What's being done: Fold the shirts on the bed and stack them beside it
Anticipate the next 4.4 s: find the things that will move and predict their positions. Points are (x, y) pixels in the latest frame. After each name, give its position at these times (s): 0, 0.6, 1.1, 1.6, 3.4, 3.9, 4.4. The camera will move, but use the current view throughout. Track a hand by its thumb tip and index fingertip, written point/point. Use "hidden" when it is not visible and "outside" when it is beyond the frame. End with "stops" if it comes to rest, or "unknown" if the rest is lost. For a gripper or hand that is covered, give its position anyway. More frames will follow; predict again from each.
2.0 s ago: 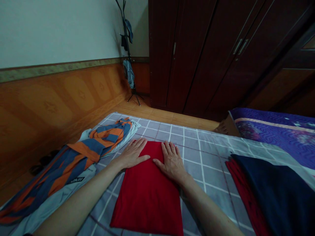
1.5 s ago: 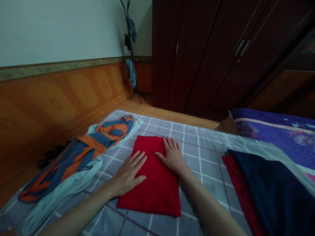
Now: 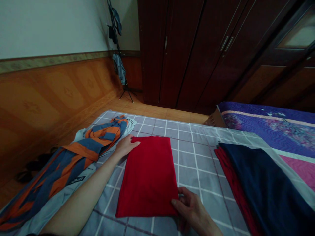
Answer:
folded red shirt: (149, 175) (162, 181) (282, 219) (283, 199) (228, 155) stops
orange and blue striped shirt: (71, 163) (71, 163) (71, 163) (71, 163) (71, 163) (69, 163) (110, 171)
left hand: (139, 142)/(134, 138) (151, 149)/(149, 145) (228, 150)/(223, 141) (241, 146)/(236, 145) (147, 158)/(149, 143) (97, 143)/(102, 138) (150, 194)/(162, 180)
right hand: (169, 198)/(169, 195) (198, 219)/(182, 195) outside outside unknown

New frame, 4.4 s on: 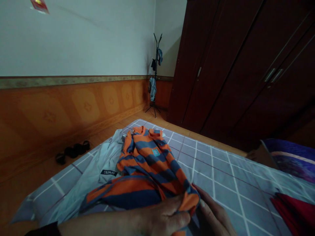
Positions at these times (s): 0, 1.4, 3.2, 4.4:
orange and blue striped shirt: (148, 172) (197, 208) (238, 198) hidden
left hand: (190, 216)/(203, 206) outside (130, 139)/(129, 135) (181, 203)/(184, 203)
right hand: (201, 205)/(195, 189) (209, 211)/(200, 186) (219, 206)/(217, 208) (208, 217)/(202, 215)

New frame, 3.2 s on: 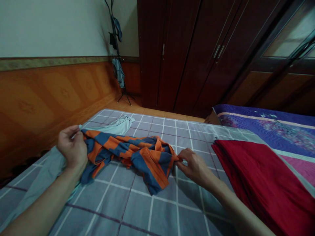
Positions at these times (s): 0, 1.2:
left hand: (84, 131)/(81, 128) (141, 174)/(144, 172)
right hand: (177, 162)/(176, 164) (162, 175)/(159, 175)

